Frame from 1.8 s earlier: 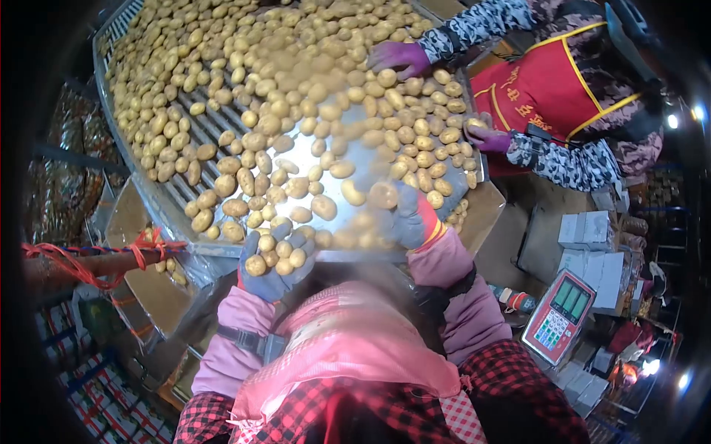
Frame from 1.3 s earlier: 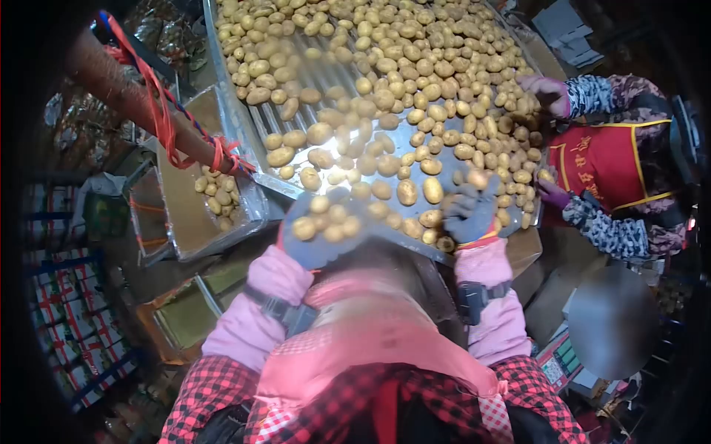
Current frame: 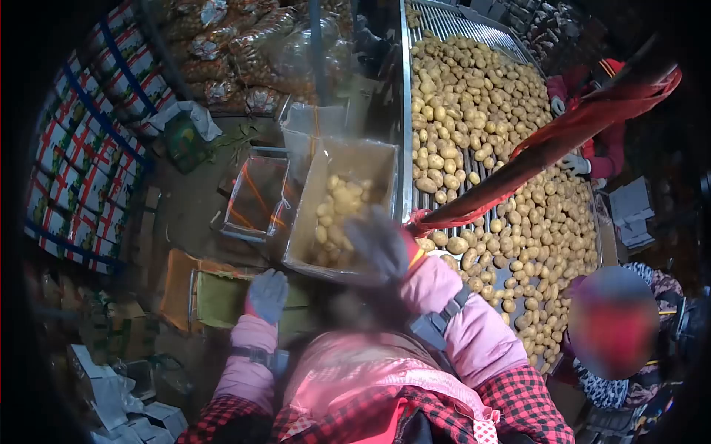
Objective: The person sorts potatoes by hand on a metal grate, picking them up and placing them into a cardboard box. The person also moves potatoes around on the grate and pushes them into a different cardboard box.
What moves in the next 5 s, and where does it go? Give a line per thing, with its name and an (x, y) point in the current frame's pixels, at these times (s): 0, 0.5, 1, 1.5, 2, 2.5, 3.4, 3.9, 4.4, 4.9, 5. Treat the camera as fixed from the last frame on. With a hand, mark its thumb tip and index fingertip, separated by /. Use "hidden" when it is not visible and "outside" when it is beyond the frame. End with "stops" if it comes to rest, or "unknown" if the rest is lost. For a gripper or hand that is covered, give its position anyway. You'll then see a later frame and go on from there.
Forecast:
small yellow potato: hidden hidden hidden hidden hidden hidden hidden hidden hidden (523, 297) (544, 308)
left hand: (258, 278)/(271, 271) (376, 284)/(393, 288) (478, 320)/(492, 293) (471, 338)/(490, 326) (485, 296)/(493, 281) (483, 283)/(484, 271) (504, 335)/(524, 320) (453, 263)/(467, 240) stops
right hand: (375, 224)/(357, 222) (445, 352)/(443, 338) (460, 405)/(459, 398) (568, 402)/(573, 398) (524, 386)/(519, 377) (519, 373)/(515, 363) (443, 430)/(447, 426) (561, 347)/(574, 342) (565, 312)/(571, 309) (521, 305)/(528, 293) (535, 309)/(542, 300)

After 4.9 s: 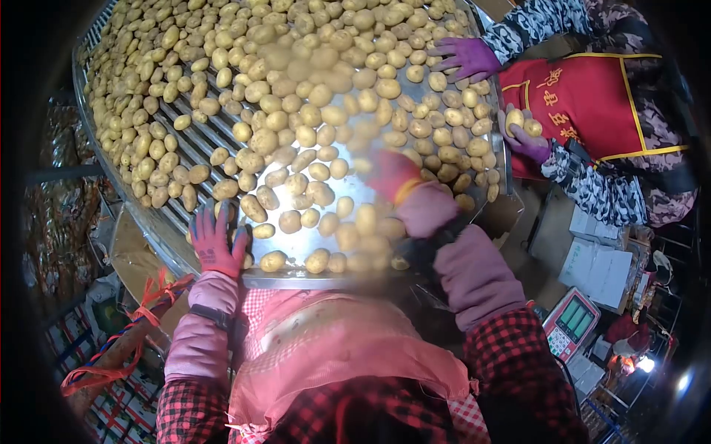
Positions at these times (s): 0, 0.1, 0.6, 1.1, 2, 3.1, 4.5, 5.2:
small yellow potato: (362, 165) (405, 153) hidden hidden hidden hidden hidden hidden
pair of small potatoes: hidden hidden hidden hidden (347, 212) (236, 214) (298, 210) (310, 240)
round yellow potato: hidden hidden hidden hidden hidden hidden (475, 103) (432, 163)
oval yellow potato: hidden hidden hidden hidden hidden hidden (469, 140) (428, 201)
left hand: (240, 234)/(222, 205) (240, 233)/(222, 204) (306, 233)/(309, 201) (353, 234)/(359, 223) (336, 187)/(362, 196) (234, 186)/(255, 179) (255, 185)/(299, 161) (285, 218)/(318, 199)
right hand: (368, 176)/(364, 152) (390, 169)/(393, 144) (413, 249)/(408, 240) (448, 226)/(447, 211) (403, 166)/(407, 145) (247, 174)/(245, 154) (488, 108)/(448, 101) (471, 167)/(417, 151)

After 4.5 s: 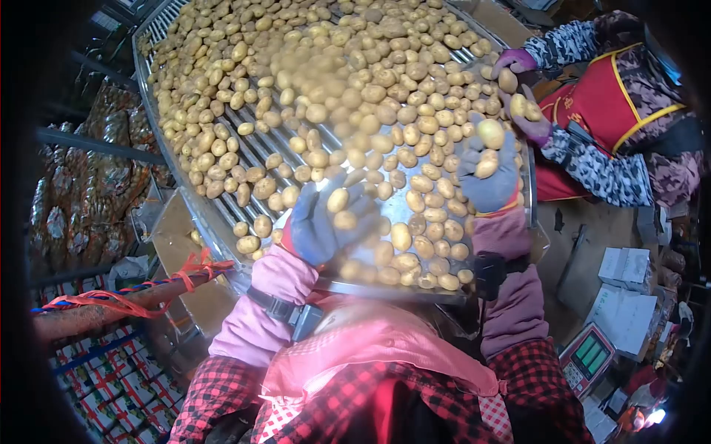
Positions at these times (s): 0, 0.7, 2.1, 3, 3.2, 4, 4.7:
pair of small potatoes: (341, 210) (347, 238) (269, 316) (239, 408) (235, 407) hidden hidden
round yellow potato: (490, 133) (456, 184) (306, 273) (190, 413) (193, 418) hidden hidden
oval yellow potato: (487, 165) (450, 215) (313, 302) (202, 405) (227, 379) hidden hidden
left hand: (310, 183)/(347, 172) (330, 216)/(359, 205) (275, 315)/(271, 288) (227, 415)/(222, 401) (227, 420)/(221, 403) (225, 379)/(225, 366) (341, 222)/(328, 189)
right hand: (502, 138)/(470, 131) (486, 187)/(444, 173) (315, 262)/(291, 272) (180, 399)/(193, 406) (215, 369)/(217, 372) (217, 316)/(216, 318) (433, 350)/(426, 340)

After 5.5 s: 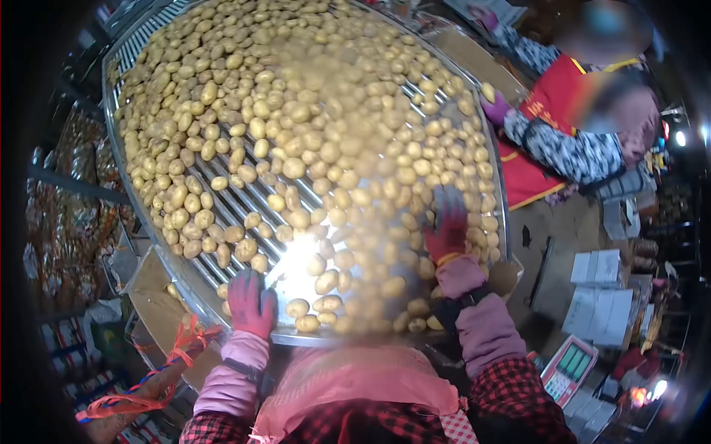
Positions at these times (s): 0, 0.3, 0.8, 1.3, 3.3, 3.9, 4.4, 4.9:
few small potatoes: hidden hidden hidden hidden hidden hidden (336, 311) (287, 337)
left hand: (268, 296)/(253, 275) (264, 294)/(252, 271) (267, 293)/(255, 272) (267, 296)/(251, 273) (273, 295)/(263, 270) (273, 236)/(271, 219) (307, 292)/(339, 282) (275, 335)/(288, 320)
right hand: (421, 219)/(438, 189) (349, 106)/(350, 85) (301, 176)/(299, 152) (336, 286)/(328, 269) (358, 316)/(347, 309) (433, 292)/(431, 275) (364, 305)/(363, 271) (359, 231)/(365, 199)

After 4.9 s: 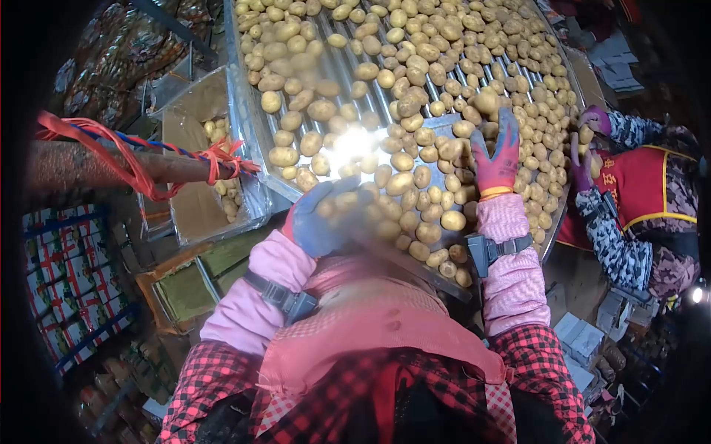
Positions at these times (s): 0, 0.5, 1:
few small potatoes: (338, 204) (195, 299) hidden
left hand: (329, 194)/(348, 188) (183, 282)/(192, 286) (211, 260)/(230, 257)
right hand: (470, 141)/(491, 117) (466, 244)/(478, 224) (394, 196)/(400, 187)

